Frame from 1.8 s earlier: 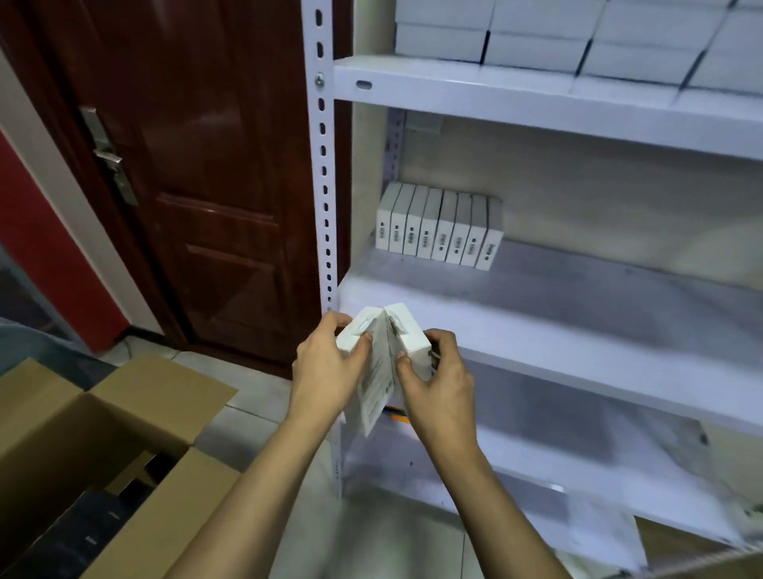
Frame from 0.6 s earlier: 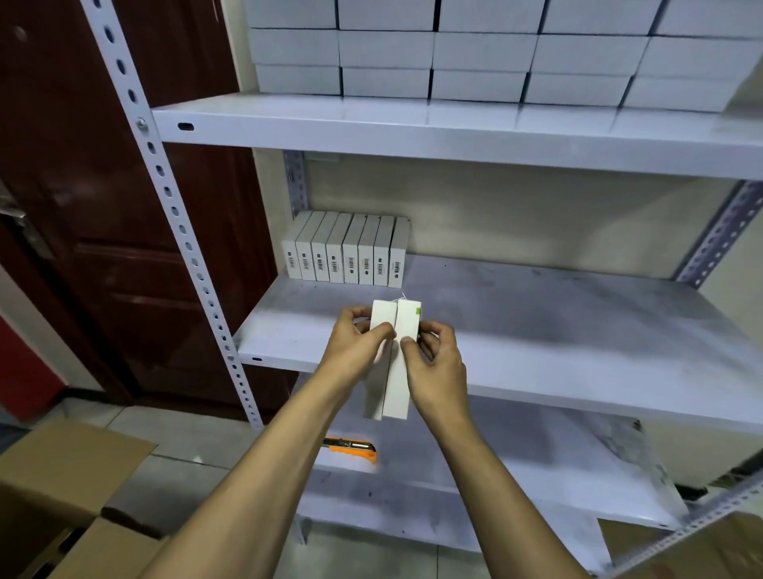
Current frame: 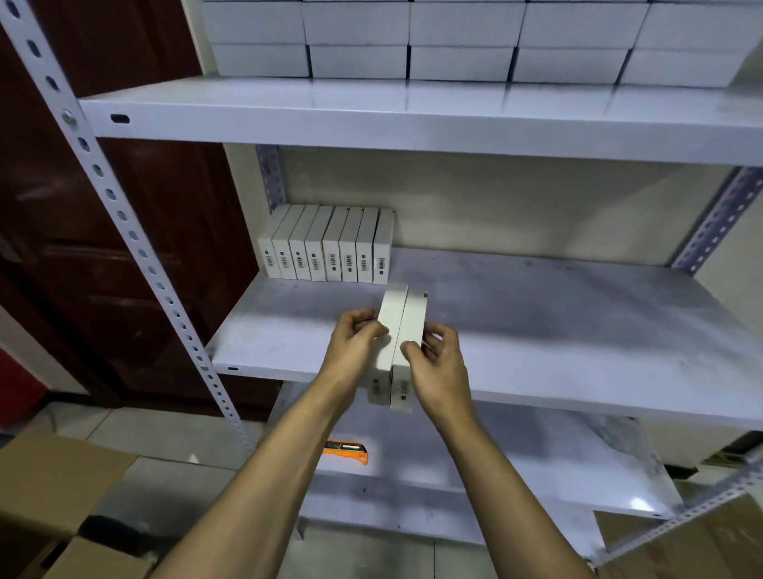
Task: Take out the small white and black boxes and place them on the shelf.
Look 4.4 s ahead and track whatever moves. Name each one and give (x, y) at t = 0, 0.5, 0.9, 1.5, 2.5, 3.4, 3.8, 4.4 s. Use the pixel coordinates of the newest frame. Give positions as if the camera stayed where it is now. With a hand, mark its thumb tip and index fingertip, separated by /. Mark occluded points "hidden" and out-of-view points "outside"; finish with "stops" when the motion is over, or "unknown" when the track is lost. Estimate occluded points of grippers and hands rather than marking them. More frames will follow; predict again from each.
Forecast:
small white box: (386, 340) (403, 307) (401, 283) (400, 269) (397, 246) stops
small white box: (409, 343) (422, 309) (418, 281) (418, 270) (413, 245) stops
left hand: (381, 330)/(378, 315) (399, 305)/(401, 287) (396, 293)/(391, 276) (389, 282)/(390, 268) (409, 271)/(397, 257) (398, 283)/(396, 264) (372, 299)/(367, 280) (283, 352)/(279, 335)
right hand: (406, 345)/(420, 324) (423, 309)/(433, 293) (408, 290)/(423, 280) (419, 283)/(426, 271) (417, 271)/(417, 257) (422, 276)/(416, 267) (396, 295)/(385, 281) (308, 336)/(294, 325)

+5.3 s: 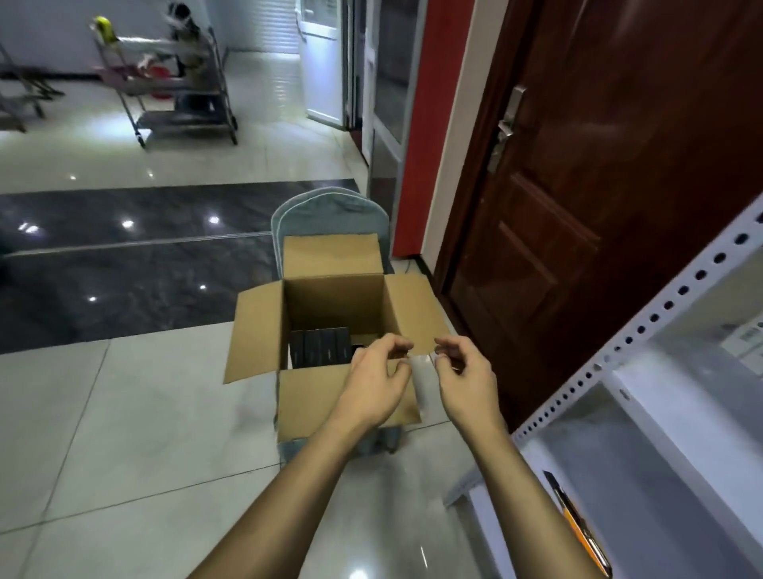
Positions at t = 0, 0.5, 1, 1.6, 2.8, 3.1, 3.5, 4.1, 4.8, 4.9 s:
black box with green logo: (329, 346) (329, 346) (329, 346) (329, 346) (329, 346) (333, 340) (338, 338) (336, 319) (336, 281) (338, 275)
black box with green logo: (343, 345) (343, 345) (343, 345) (343, 345) (348, 343) (353, 347) (362, 343) (365, 323) (377, 291) (379, 287)
left hand: (406, 360)/(415, 343) (336, 349)/(341, 333) (327, 325)/(329, 316) (322, 337)/(324, 330) (329, 350)/(320, 335) (340, 352)/(322, 336) (348, 360)/(325, 330) (342, 330)/(324, 322) (343, 296)/(323, 282) (347, 290)/(327, 276)
right hand: (440, 355)/(435, 339) (370, 339)/(365, 326) (368, 310)/(364, 302) (364, 325)/(360, 321) (339, 350)/(355, 326) (346, 353)/(365, 329) (357, 351)/(375, 324) (362, 325)/(381, 301) (372, 292)/(391, 275) (373, 289)/(394, 274)

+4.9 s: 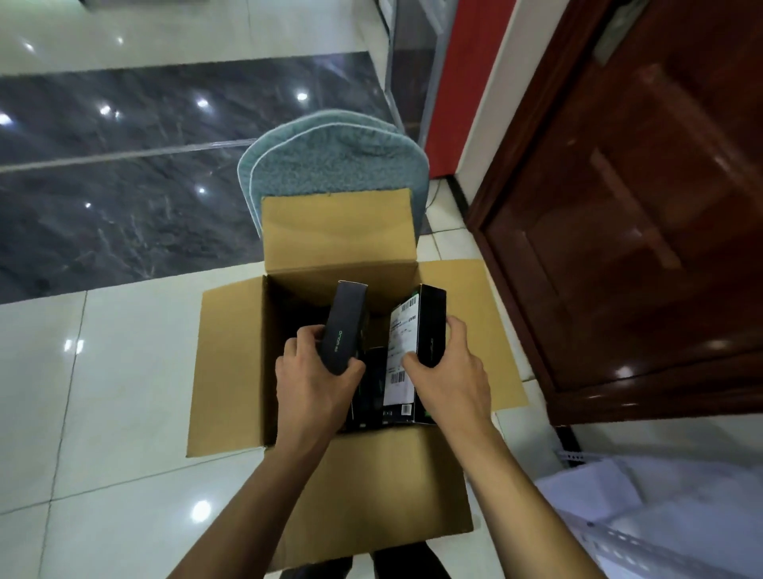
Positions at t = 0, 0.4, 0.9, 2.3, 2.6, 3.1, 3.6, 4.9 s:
black box with green logo: (343, 337) (388, 333) (519, 425) hidden hidden hidden hidden hidden
black box with green logo: (417, 346) (465, 368) (611, 507) hidden hidden hidden hidden hidden
left hand: (361, 357)/(325, 324) (404, 356)/(373, 311) (540, 455)/(512, 380) unknown
right hand: (408, 352)/(444, 317) (459, 374)/(509, 345) (614, 508)/(701, 500) unknown

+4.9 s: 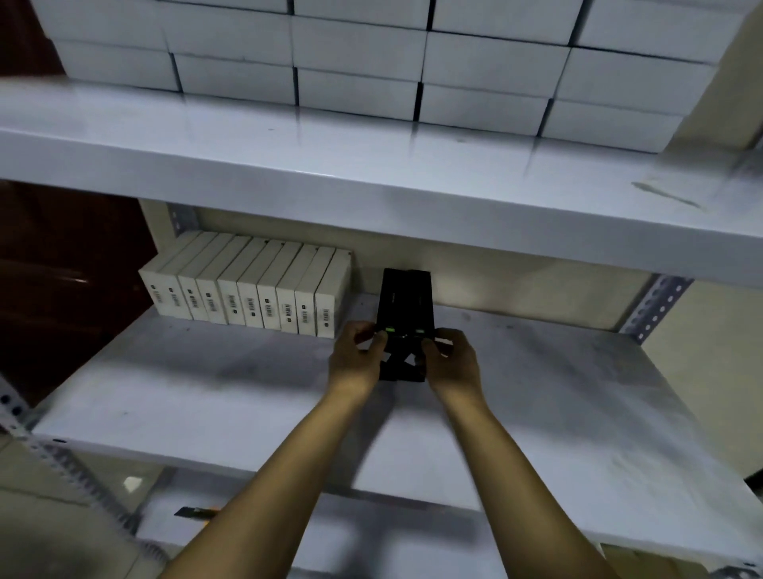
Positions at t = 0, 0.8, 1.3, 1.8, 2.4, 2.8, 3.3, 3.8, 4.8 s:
left hand: (381, 334)/(376, 329) (382, 327)/(376, 309) (360, 359)/(360, 340) (258, 402)/(261, 379) (8, 520)/(27, 488) outside outside outside outside
right hand: (427, 339)/(430, 334) (429, 335)/(438, 326) (400, 359)/(393, 349) (298, 388)/(288, 376) (63, 478)/(43, 470) outside outside outside outside

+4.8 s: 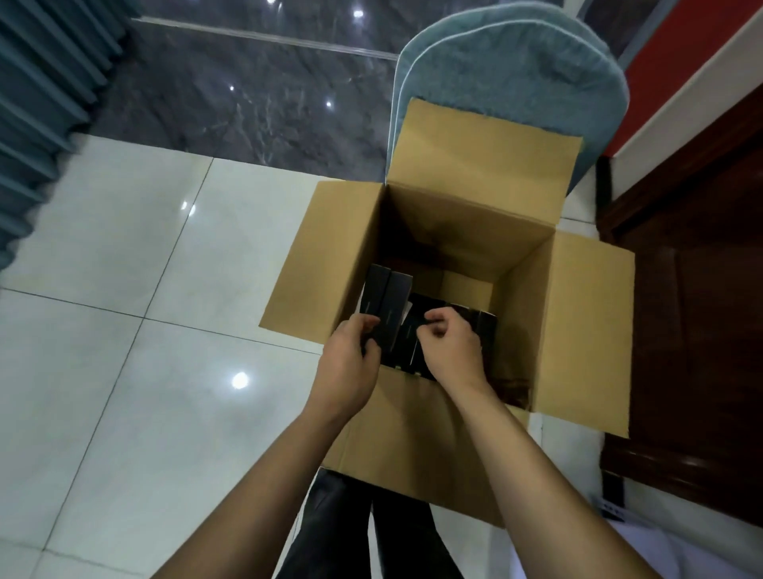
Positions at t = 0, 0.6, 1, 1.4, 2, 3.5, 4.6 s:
black box with green logo: (373, 296) (373, 296) (374, 290) (375, 291) (379, 295) (425, 260) (635, 481)
black box with green logo: (393, 308) (394, 302) (403, 304) (414, 311) (436, 321) (524, 292) outside
left hand: (373, 339)/(376, 316) (370, 327)/(374, 308) (378, 315)/(375, 297) (383, 321)/(370, 296) (384, 340)/(381, 296) (435, 290)/(424, 226) outside/(727, 536)
right hand: (422, 325)/(427, 310) (372, 316)/(414, 295) (381, 318)/(421, 291) (402, 319)/(436, 306) (426, 324)/(456, 311) (517, 287)/(552, 279) outside

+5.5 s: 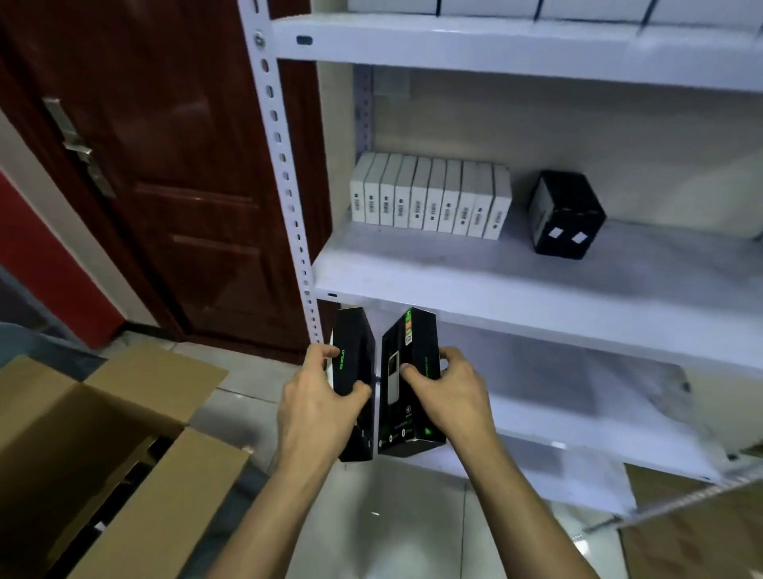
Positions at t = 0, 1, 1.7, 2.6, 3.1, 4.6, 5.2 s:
black box with green logo: (353, 368) (656, 349) (649, 301) (643, 267) (641, 251) (629, 209) (626, 206)
black box with green logo: (410, 380) (698, 370) (661, 318) (669, 279) (669, 258) (647, 212) (649, 207)
left hand: (371, 380)/(349, 353) (654, 356)/(629, 324) (647, 305)/(628, 281) (618, 272)/(629, 265) (623, 264)/(626, 247) (614, 240)/(608, 231) (604, 251)/(611, 243)
right hand: (412, 364)/(433, 356) (675, 346)/(697, 344) (663, 303)/(679, 293) (685, 290)/(679, 282) (683, 267)/(682, 269) (655, 237)/(646, 237) (631, 247)/(619, 239)

